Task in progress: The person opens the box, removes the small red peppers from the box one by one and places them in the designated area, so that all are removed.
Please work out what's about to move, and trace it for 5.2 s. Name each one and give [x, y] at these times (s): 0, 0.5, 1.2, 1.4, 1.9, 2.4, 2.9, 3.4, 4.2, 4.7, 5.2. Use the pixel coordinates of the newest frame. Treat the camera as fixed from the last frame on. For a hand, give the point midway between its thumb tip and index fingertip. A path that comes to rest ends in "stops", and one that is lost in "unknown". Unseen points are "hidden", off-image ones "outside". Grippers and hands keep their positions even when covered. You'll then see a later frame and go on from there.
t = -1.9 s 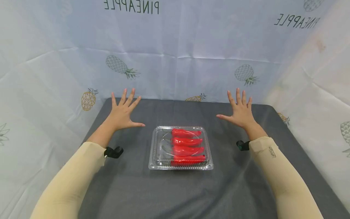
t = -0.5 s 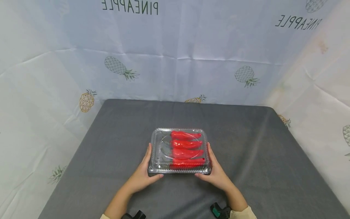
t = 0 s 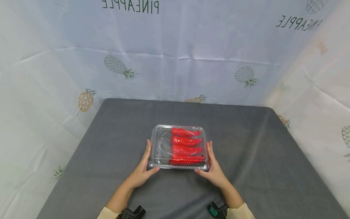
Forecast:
clear plastic clamshell box: [179, 147] [178, 145] [178, 144] [178, 144] [178, 144] [178, 142] [178, 139] [178, 132] stops
left hand: [154, 157] [152, 156] [151, 156] [150, 157] [151, 156] [151, 152] [151, 129] [152, 116] [148, 127] [151, 145] [152, 146]
right hand: [202, 157] [203, 157] [202, 156] [203, 156] [204, 156] [206, 154] [208, 134] [202, 117] [199, 119] [191, 124] [185, 128]

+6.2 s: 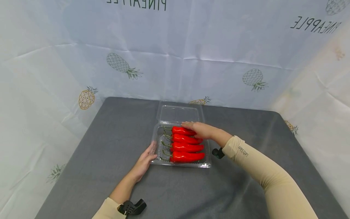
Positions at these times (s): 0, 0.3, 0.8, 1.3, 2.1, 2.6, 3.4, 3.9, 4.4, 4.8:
small red pepper: [185, 131] [183, 131] [182, 131] [185, 125] [200, 117] [212, 116] [213, 120] [210, 121] stops
right hand: [188, 132] [188, 131] [187, 132] [189, 127] [205, 120] [216, 121] [216, 125] [210, 126] [208, 122] [196, 126]

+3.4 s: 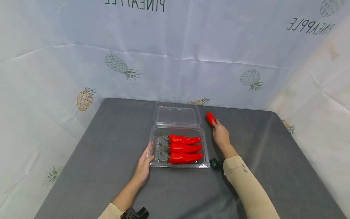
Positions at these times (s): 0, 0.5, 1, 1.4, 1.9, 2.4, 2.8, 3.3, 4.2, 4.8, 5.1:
small red pepper: [184, 140] [184, 140] [184, 140] [184, 140] [184, 140] [184, 140] [183, 139] [183, 139] [183, 140] [183, 135] [185, 131]
right hand: [214, 125] [209, 126] [206, 122] [194, 127] [184, 135] [182, 140] [181, 141] [181, 141] [182, 142] [181, 137] [184, 129]

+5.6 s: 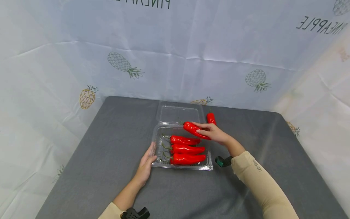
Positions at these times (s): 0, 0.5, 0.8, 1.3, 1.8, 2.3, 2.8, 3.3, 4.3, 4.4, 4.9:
small red pepper: [195, 130] [206, 124] [217, 119] [225, 119] [226, 120] stops
right hand: [195, 128] [207, 120] [219, 116] [228, 115] [228, 117] [230, 118] [231, 120] [231, 121] [217, 119] [214, 120] [202, 123]

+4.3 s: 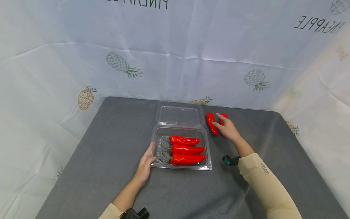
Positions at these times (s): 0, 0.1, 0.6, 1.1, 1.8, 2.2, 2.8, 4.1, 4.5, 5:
small red pepper: [186, 150] [186, 150] [186, 150] [186, 150] [186, 150] [186, 149] [186, 149] [199, 138] [210, 134] [219, 134]
right hand: [216, 119] [213, 120] [201, 123] [190, 131] [182, 149] [182, 151] [184, 151] [195, 136] [204, 129] [218, 123]

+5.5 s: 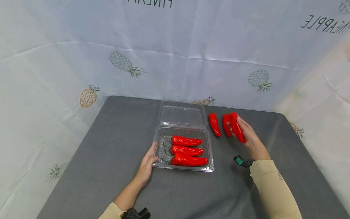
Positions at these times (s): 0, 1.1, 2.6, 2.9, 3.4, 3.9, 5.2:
right hand: [238, 117] [246, 121] [250, 119] [251, 119] [245, 116] [236, 119] [202, 140]

